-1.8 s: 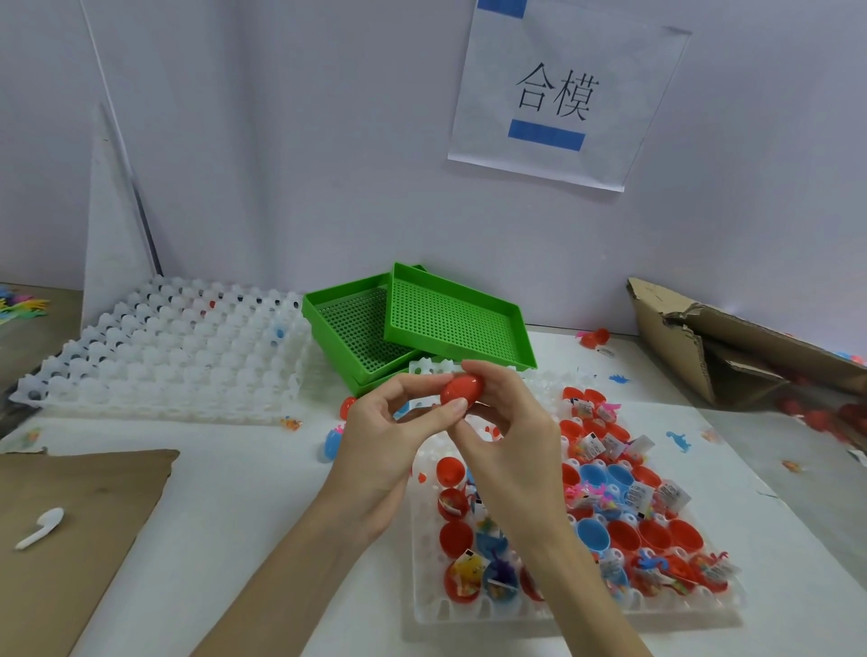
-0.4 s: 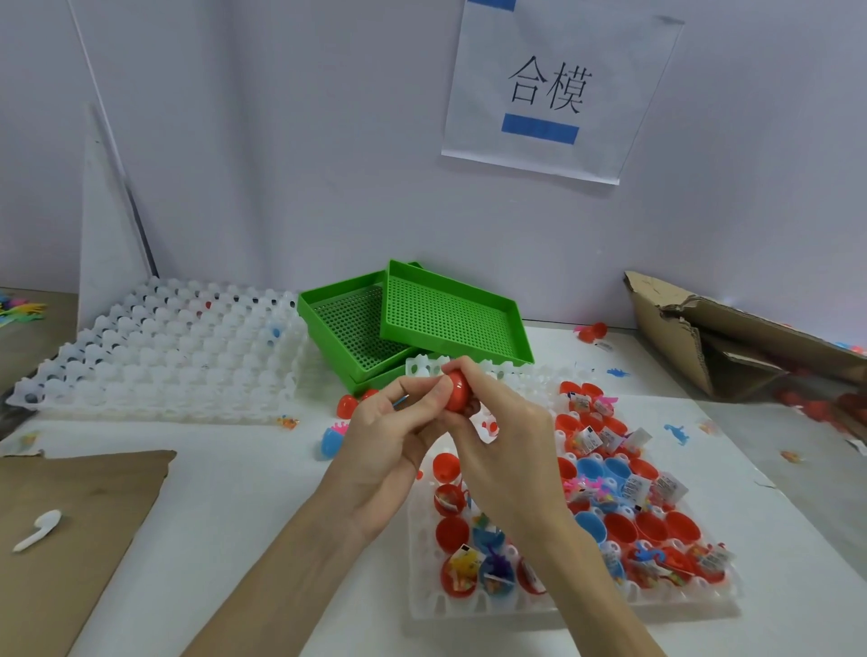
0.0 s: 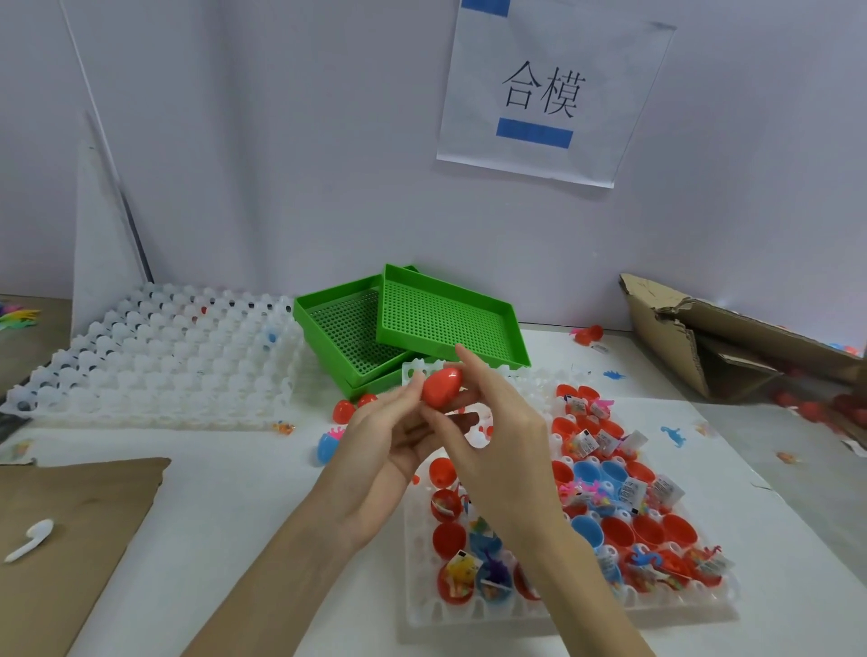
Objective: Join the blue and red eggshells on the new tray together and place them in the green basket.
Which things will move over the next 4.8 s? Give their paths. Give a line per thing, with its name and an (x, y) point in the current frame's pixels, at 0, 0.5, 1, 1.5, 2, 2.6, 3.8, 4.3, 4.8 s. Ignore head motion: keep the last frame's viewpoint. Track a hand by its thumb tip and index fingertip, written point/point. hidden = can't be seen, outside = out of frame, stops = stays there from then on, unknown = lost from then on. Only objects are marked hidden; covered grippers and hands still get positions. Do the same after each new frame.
red plastic toy egg: (442, 386) (445, 400) (698, 285) (831, 336) stops
red plastic egg with dark toy: (570, 398) (570, 398) (570, 398) (570, 398) (572, 388) (479, 417) (464, 396) (454, 396) (463, 388)
left hand: (424, 373)/(460, 377) (442, 385)/(441, 418) (373, 357)/(426, 404) (385, 365)/(427, 407) (412, 377)/(434, 414) (473, 440)/(461, 422) (446, 399)/(452, 379) (443, 403)/(447, 386) (443, 397)/(445, 371)
right hand: (429, 411)/(453, 349) (434, 415)/(431, 408) (625, 263)/(610, 266) (577, 382)/(563, 378) (571, 371)/(570, 368) (486, 404)/(492, 408) (472, 393)/(467, 379) (469, 397)/(464, 381) (465, 394)/(467, 375)

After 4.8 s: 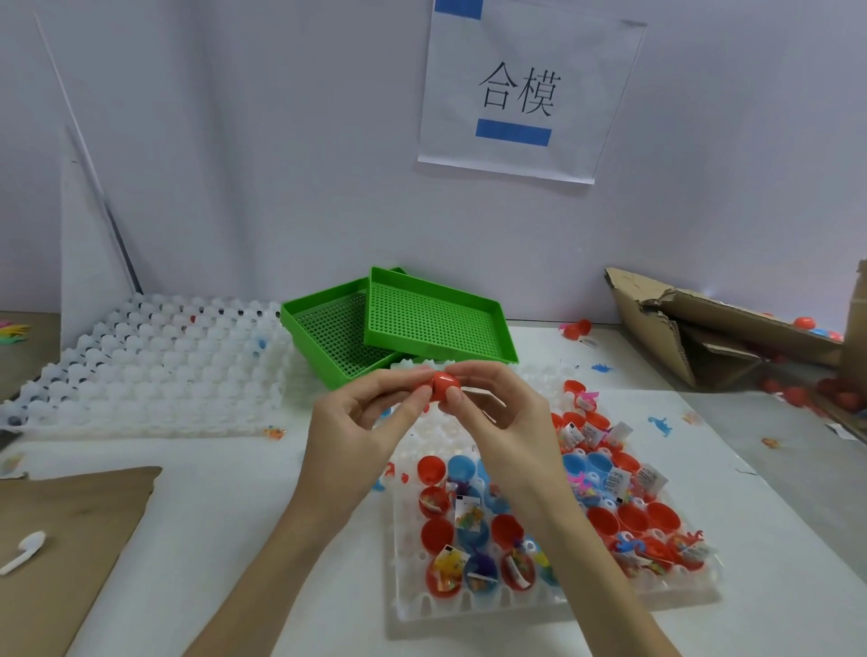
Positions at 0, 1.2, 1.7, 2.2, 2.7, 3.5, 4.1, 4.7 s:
red plastic egg with dark toy: (443, 386) (445, 391) (444, 384) (450, 394) (437, 383) (442, 392) (428, 399) (434, 403)
left hand: (425, 396)/(427, 370) (449, 404)/(436, 385) (434, 388)/(434, 376) (437, 392)/(447, 386) (416, 377)/(461, 379) (428, 385)/(459, 411) (426, 387)/(457, 392) (433, 398)/(455, 399)
right hand: (448, 392)/(449, 374) (437, 406)/(444, 365) (432, 405)/(450, 343) (444, 413)/(439, 369) (424, 410)/(440, 350) (433, 405)/(430, 368) (402, 424)/(413, 376) (416, 424)/(419, 382)

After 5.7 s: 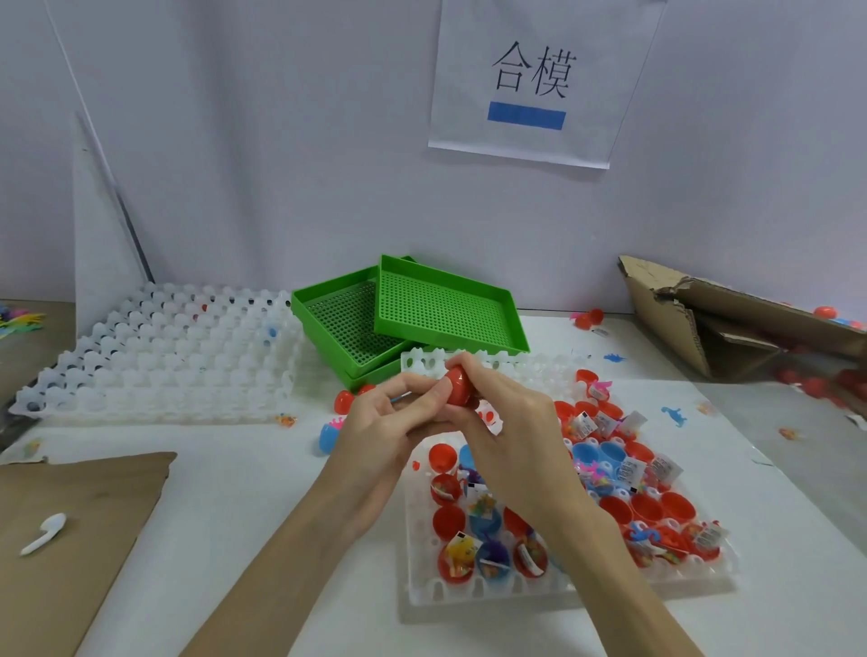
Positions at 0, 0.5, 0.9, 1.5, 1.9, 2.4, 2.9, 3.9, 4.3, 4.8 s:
red plastic egg with dark toy: (459, 387) (465, 379) (641, 258) (461, 342) (444, 371) (396, 342) (366, 343) stops
red plastic toy egg: (444, 473) (444, 473) (444, 473) (444, 473) (444, 473) (444, 473) (444, 473) (427, 413) (435, 390) (441, 378)
left hand: (446, 383)/(456, 395) (439, 372)/(461, 383) (406, 363)/(443, 399) (425, 373)/(425, 366) (429, 377)/(431, 372) (345, 372)/(369, 378) (362, 382)/(378, 387) (402, 406)/(399, 415) (420, 372)/(426, 373) (448, 397)/(440, 359)
right hand: (446, 401)/(448, 361) (452, 388)/(466, 333) (648, 255)/(640, 246) (458, 358)/(460, 311) (437, 388)/(429, 344) (391, 353)/(381, 324) (462, 357)/(445, 359) (458, 390)/(443, 377) (450, 389)/(442, 378) (450, 383)/(452, 365)

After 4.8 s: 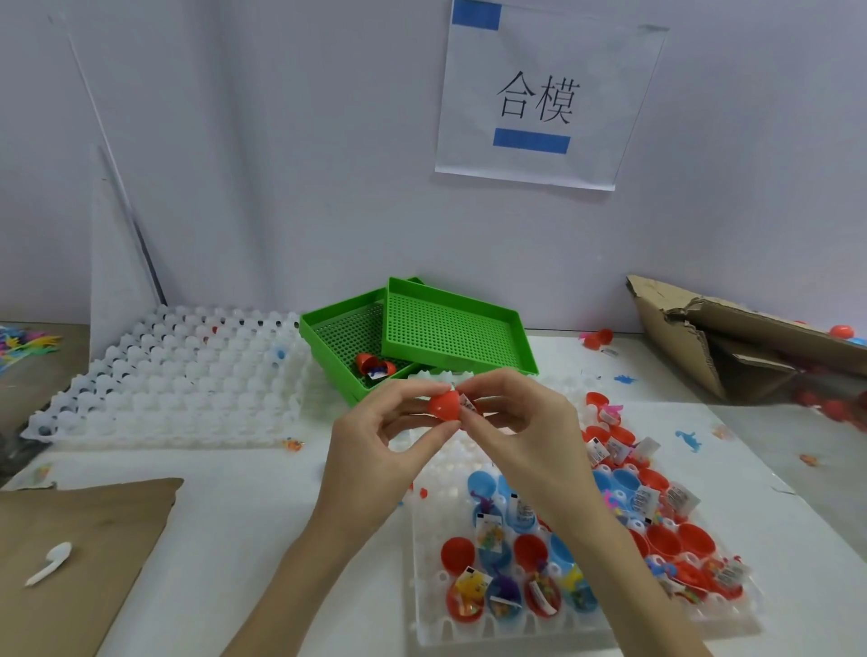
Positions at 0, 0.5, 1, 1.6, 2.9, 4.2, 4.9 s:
red plastic toy egg: (448, 405) (441, 397) (448, 405) (454, 400) (429, 407) (428, 414) (422, 407)
left hand: (457, 424)/(448, 385) (449, 415)/(440, 377) (464, 426)/(449, 389) (453, 418)/(453, 369) (437, 425)/(428, 370) (440, 435)/(440, 399) (437, 422)/(428, 384)
right hand: (459, 409)/(460, 392) (454, 403)/(457, 357) (462, 392)/(455, 389) (469, 387)/(462, 391) (428, 419)/(431, 411) (435, 429)/(425, 417) (430, 417)/(423, 406)

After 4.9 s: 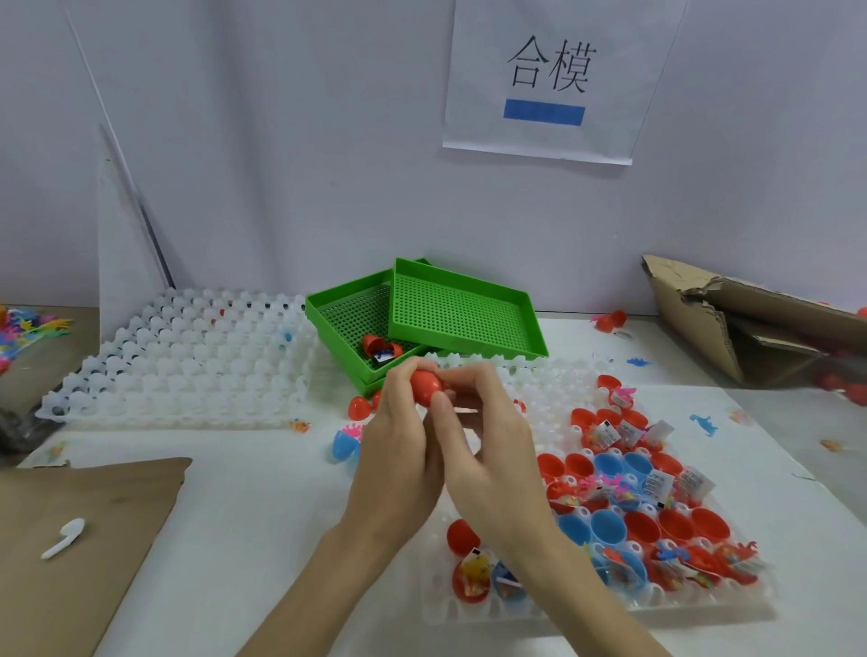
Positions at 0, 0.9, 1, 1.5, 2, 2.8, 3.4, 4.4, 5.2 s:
red plastic toy egg: (427, 387) (448, 383) (448, 383) (445, 383) (460, 377) (450, 370) (446, 373) (430, 384) (449, 385)
left hand: (443, 404)/(434, 364) (464, 397)/(464, 355) (462, 395)/(464, 357) (461, 393)/(455, 356) (454, 387)/(457, 355) (448, 385)/(444, 344) (468, 404)/(443, 347) (447, 388)/(419, 362) (431, 374)/(451, 373)
right hand: (435, 398)/(428, 387) (457, 377)/(425, 376) (459, 374)/(426, 374) (459, 368)/(422, 369) (483, 347)/(434, 376) (471, 373)/(461, 351) (466, 372)/(456, 355) (442, 386)/(415, 381) (435, 405)/(443, 348)

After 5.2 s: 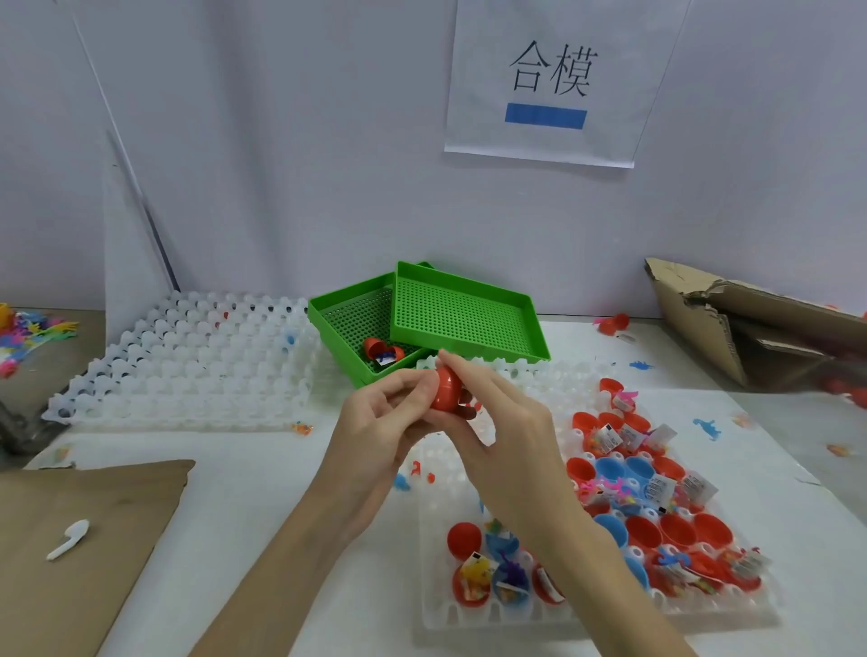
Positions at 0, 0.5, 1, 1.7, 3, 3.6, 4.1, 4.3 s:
red plastic toy egg: (450, 389) (480, 371) (693, 271) hidden hidden hidden hidden hidden
red plastic egg with pink toy: (616, 393) (616, 393) (616, 393) (618, 393) (485, 413) (464, 412) stops
left hand: (431, 377)/(452, 377) (416, 367)/(447, 387) (403, 371)/(441, 415) (408, 374)/(442, 416) (490, 434)/(480, 411) (458, 415)/(443, 396) (463, 412)/(458, 402) (462, 407)/(438, 386)
right hand: (435, 408)/(444, 351) (466, 381)/(471, 342) (666, 267)/(655, 269) (617, 379)/(606, 372) (500, 390)/(492, 395) (482, 396)/(468, 381) stops

